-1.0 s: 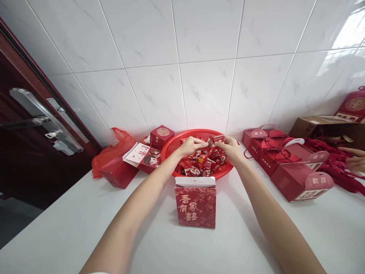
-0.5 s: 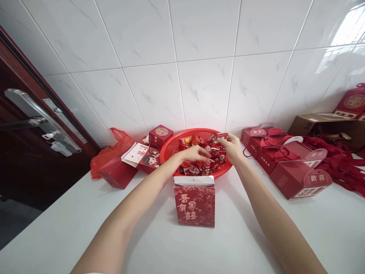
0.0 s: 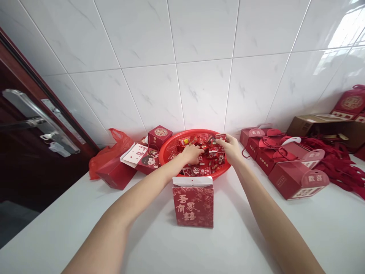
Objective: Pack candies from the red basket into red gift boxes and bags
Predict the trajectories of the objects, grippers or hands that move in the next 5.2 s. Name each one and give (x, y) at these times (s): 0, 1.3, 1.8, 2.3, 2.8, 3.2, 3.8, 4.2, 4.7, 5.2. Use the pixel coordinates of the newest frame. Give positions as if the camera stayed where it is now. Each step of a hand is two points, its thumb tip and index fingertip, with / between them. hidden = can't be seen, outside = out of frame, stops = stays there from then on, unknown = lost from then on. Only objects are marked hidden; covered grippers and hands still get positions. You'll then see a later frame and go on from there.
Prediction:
handful of red wrapped candies: (219, 139) (219, 139) (220, 138) (219, 138) (217, 139) (220, 138) (216, 138) (203, 146) (210, 151) (217, 156)
red snack packet with gold lettering: hidden hidden hidden hidden (184, 142) (185, 142) (189, 140) (185, 152) (187, 149) (188, 147)
left hand: (198, 162)/(204, 154) (205, 169)/(211, 167) (206, 157)/(204, 155) (203, 141)/(194, 140) (181, 149)/(186, 148) (182, 153)/(185, 150) (189, 137)/(188, 135) (185, 141)/(189, 142) (185, 156)/(190, 145) (186, 152)/(186, 144)
right hand: (215, 140)/(216, 139) (214, 140)/(215, 141) (216, 138)/(216, 139) (215, 139)/(214, 138) (213, 140)/(213, 139) (215, 138)/(215, 138) (212, 138)/(212, 138) (197, 153)/(196, 149) (201, 152)/(205, 151) (211, 151)/(208, 146)

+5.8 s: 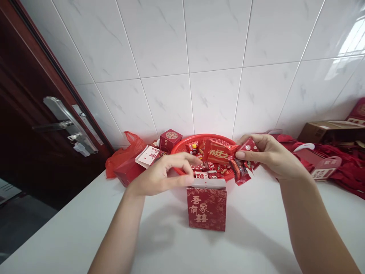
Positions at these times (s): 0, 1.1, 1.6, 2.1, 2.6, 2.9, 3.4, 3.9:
red floral gift bag with gold characters: (207, 206) (208, 208) (207, 209) (207, 209) (207, 210) (208, 210) (210, 204) (212, 181)
handful of red wrapped candies: (244, 160) (227, 165) (214, 174) (205, 170) (209, 189) (206, 192) hidden hidden
red snack packet with gold lettering: (218, 153) (219, 182) (206, 189) hidden hidden hidden hidden hidden
left hand: (199, 179)/(196, 180) (202, 205)/(209, 181) (202, 204)/(209, 185) (202, 204)/(208, 185) (202, 205)/(210, 184) (201, 205)/(211, 185) (198, 193)/(211, 179) (199, 160)/(195, 138)
right hand: (235, 156)/(236, 156) (214, 168)/(216, 171) (207, 179)/(218, 182) (205, 173)/(208, 182) (212, 186)/(204, 190) (214, 189)/(203, 195) (218, 169)/(214, 168) (217, 162)/(213, 153)

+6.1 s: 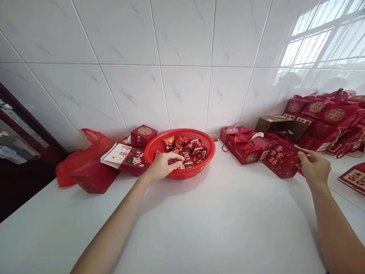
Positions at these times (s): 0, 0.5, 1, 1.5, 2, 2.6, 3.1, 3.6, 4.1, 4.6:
plain red gift bag with window: (96, 176) (96, 176) (93, 162) (91, 152) (166, 166) (169, 196) (167, 198) (167, 195) (170, 197) (176, 187)

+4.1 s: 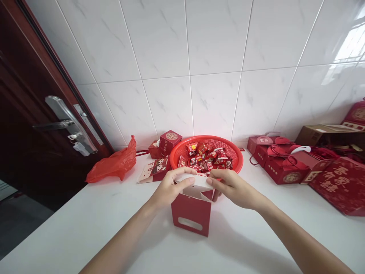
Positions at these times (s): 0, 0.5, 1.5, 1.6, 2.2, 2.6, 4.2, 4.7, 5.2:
plain red gift bag with window: (192, 206) (203, 195) stops
small bunch of red wrapped candies: hidden hidden (220, 151) (219, 152) (221, 152) (221, 152) (225, 148) stops
left hand: (196, 177)/(197, 177) (196, 152)/(200, 154) (203, 159)/(204, 157) (201, 158)/(201, 155) (204, 158)/(202, 154) unknown
right hand: (205, 179)/(218, 188) (225, 148)/(229, 156) (218, 148)/(218, 147) (218, 148)/(218, 147) (219, 147)/(219, 147) (219, 148)/(218, 147) (223, 144)/(222, 143) stops

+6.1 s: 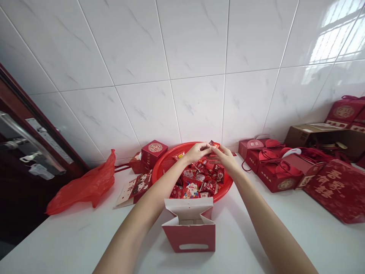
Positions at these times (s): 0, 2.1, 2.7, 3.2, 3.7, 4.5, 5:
left hand: (215, 149)/(212, 151) (212, 183)/(212, 180) (205, 157)/(208, 155) (205, 161)/(209, 150) (203, 162)/(209, 154) (215, 192)/(217, 186) (218, 187)/(217, 186)
right hand: (210, 146)/(209, 147) (214, 148)/(217, 149) stops

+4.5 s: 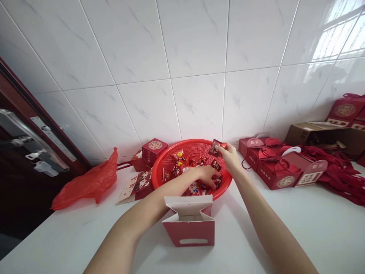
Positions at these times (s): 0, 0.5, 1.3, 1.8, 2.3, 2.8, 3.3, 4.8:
dark red wrapped candy: hidden (217, 178) (203, 150) (202, 151) (203, 144) (204, 144) (207, 148) (202, 146)
left hand: (215, 189)/(216, 183) (218, 184)/(217, 184) (205, 142)/(207, 146) (204, 148)/(208, 146) (208, 146)/(210, 139) (210, 146)/(209, 139) (209, 146)/(207, 138) (201, 140)/(204, 142)
right hand: (214, 144)/(218, 148) (214, 145)/(219, 148) (214, 145)/(219, 149) (214, 145)/(219, 148) (210, 148)/(212, 148) (208, 148)/(211, 149) (214, 142)/(217, 147) (211, 146)/(213, 144)

